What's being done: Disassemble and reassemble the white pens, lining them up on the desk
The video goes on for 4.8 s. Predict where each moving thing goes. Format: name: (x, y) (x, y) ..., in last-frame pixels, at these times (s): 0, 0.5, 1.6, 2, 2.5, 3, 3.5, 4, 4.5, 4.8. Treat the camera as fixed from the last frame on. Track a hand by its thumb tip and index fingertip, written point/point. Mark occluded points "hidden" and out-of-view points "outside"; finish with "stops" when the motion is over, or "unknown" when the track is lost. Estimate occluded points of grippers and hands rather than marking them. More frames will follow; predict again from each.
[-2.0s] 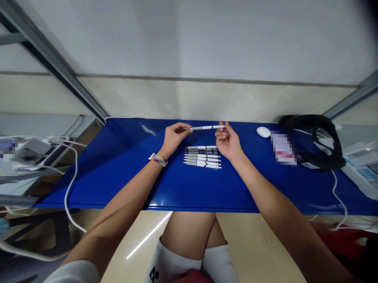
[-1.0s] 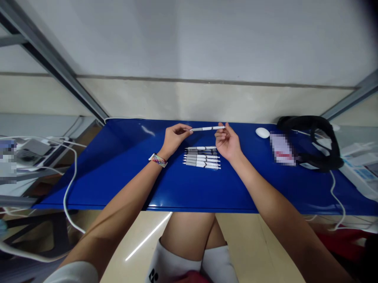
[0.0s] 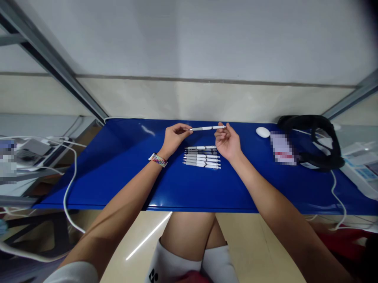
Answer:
white pen with gray grip: (208, 127) (207, 128) (204, 142) (204, 145) stops
left hand: (194, 132)/(192, 129) (194, 131)/(191, 129) (195, 143)/(196, 143) (193, 143)/(195, 144) (191, 133)/(194, 135) (190, 137)/(196, 137) (189, 139)/(194, 142) (187, 138)/(192, 140) (183, 135)/(186, 137) (184, 135)/(187, 138)
right hand: (224, 120)/(221, 123) (223, 122)/(222, 124) (216, 143)/(212, 142) (215, 144)/(213, 146) (213, 135)/(210, 137) (212, 144)/(209, 138) (210, 144)/(206, 141) (206, 153)/(202, 152) (205, 173)/(196, 170) (206, 173)/(197, 170)

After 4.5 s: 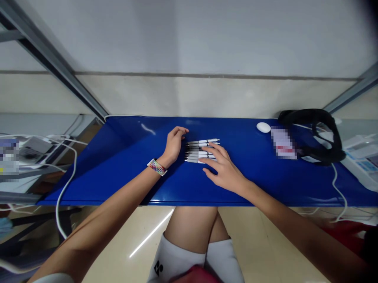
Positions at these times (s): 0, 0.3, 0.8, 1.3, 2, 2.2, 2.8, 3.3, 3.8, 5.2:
white pen with gray grip: (202, 161) (201, 167) (210, 134) (204, 125) (203, 128) (202, 127) (203, 127) (203, 127) (208, 124) (213, 122)
left hand: (184, 131)/(187, 133) (184, 132)/(187, 134) (193, 123)/(197, 129) (200, 127)/(198, 124) (196, 127)/(193, 132) (193, 122)/(193, 133) (193, 123)/(194, 128) (189, 119)/(186, 136) (189, 123)/(188, 122) (187, 122)/(187, 123)
right hand: (206, 168)/(198, 165) (207, 168)/(199, 165) (214, 136)/(209, 136) (208, 124)/(207, 125) (214, 127)/(214, 125) (214, 127)/(214, 125) (215, 126)/(216, 124) (217, 126)/(216, 124) (222, 123)/(221, 122) (228, 121)/(227, 120)

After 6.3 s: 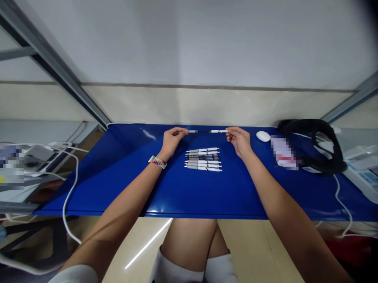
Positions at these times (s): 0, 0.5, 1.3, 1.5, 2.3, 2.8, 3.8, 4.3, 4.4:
white pen with gray grip: (213, 131) (204, 134) (204, 135) (204, 135) (205, 136) (205, 135) (208, 130) stops
left hand: (189, 131)/(188, 132) (192, 133)/(190, 138) (193, 136)/(193, 129) (195, 138)/(193, 128) (195, 138)/(194, 133) (195, 136)/(194, 134) stops
right hand: (228, 131)/(227, 129) (216, 136)/(215, 133) (217, 134)/(216, 133) (216, 134)/(216, 134) (217, 134)/(216, 133) (217, 134)/(217, 133) (224, 128)/(219, 125) stops

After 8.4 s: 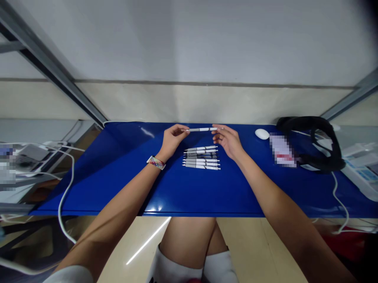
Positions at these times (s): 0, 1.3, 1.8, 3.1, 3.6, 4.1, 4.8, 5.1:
white pen with gray grip: (205, 129) (202, 146) stops
white pen with gray grip: (201, 167) (201, 167) (201, 167) (199, 174) (204, 160) (206, 130) (202, 135) (201, 137)
left hand: (191, 132)/(189, 130) (194, 147)/(196, 148) (195, 139)/(196, 140) (185, 139)/(189, 141) (188, 134)/(193, 140) (196, 130)/(196, 133) (195, 136)/(194, 134) (194, 138)/(194, 137)
right hand: (218, 127)/(214, 127) (212, 145)/(211, 147) (212, 142)/(210, 138) (202, 176)/(197, 177) (205, 163)/(205, 163) (213, 130)/(214, 130) (213, 134)/(212, 134) (213, 134)/(212, 133)

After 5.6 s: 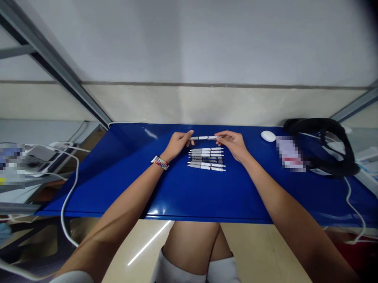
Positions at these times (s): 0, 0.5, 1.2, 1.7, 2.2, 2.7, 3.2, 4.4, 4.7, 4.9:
white pen with gray grip: (206, 138) (205, 137) (205, 137) (209, 132) (212, 131) (216, 131) (216, 131) (207, 136) stops
left hand: (195, 132)/(195, 144) (198, 138)/(198, 138) (192, 130)/(187, 148) (193, 132)/(192, 132) (191, 130)/(191, 132) (189, 127)/(188, 137) (188, 126)/(188, 137) (195, 131)/(192, 143) (197, 135)/(194, 138) (197, 135)/(196, 131)
right hand: (216, 138)/(216, 135) (219, 136)/(218, 134) (218, 136)/(218, 133) (225, 131)/(224, 131) (229, 128)/(228, 131) (231, 125)/(233, 131) (233, 125)/(235, 131) (222, 131)/(221, 134) stops

